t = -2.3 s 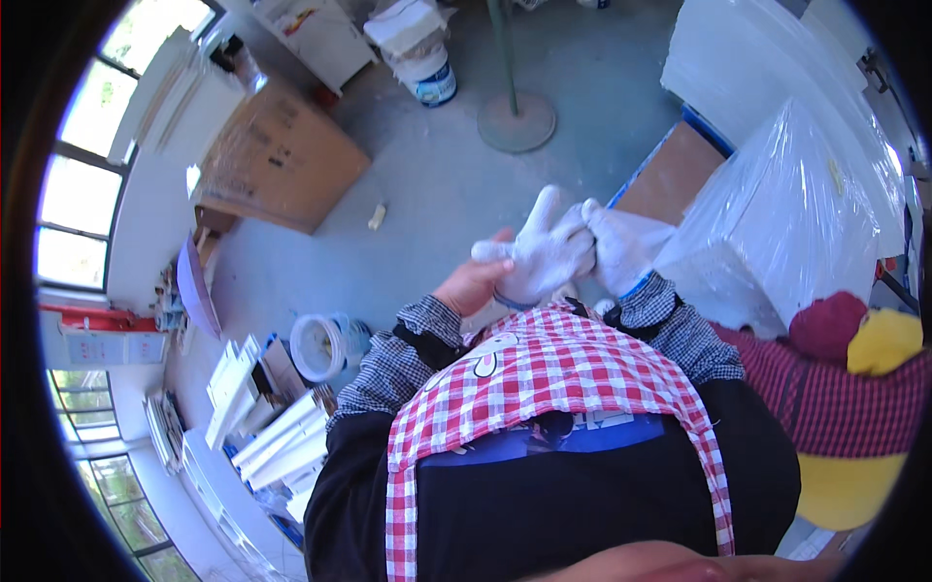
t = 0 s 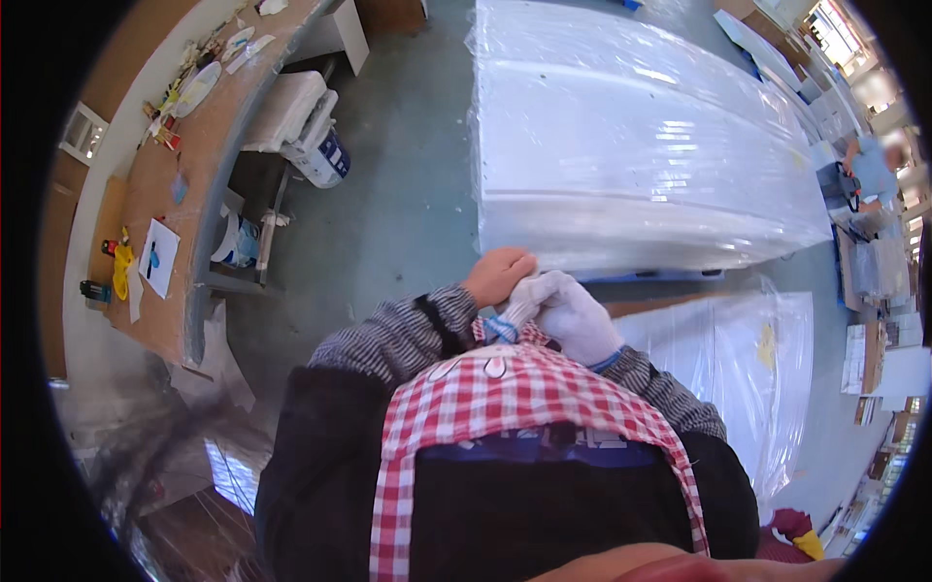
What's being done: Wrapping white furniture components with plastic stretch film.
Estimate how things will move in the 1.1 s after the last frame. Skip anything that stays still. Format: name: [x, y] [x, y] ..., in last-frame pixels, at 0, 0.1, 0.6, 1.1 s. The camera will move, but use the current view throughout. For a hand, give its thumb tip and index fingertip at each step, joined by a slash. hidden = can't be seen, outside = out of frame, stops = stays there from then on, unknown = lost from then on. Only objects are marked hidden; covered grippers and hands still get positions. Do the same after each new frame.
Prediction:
white work glove with blue cuff: [514, 310] [491, 278] [325, 262] [244, 199]
white work glove with blue cuff: [578, 319] [542, 281] [351, 240] [272, 187]
left hand: [536, 268]/[529, 265] [500, 243]/[505, 243] [319, 206]/[320, 223] [221, 171]/[221, 192]
right hand: [544, 309]/[539, 295] [499, 279]/[497, 261] [310, 204]/[306, 222] [272, 148]/[268, 161]

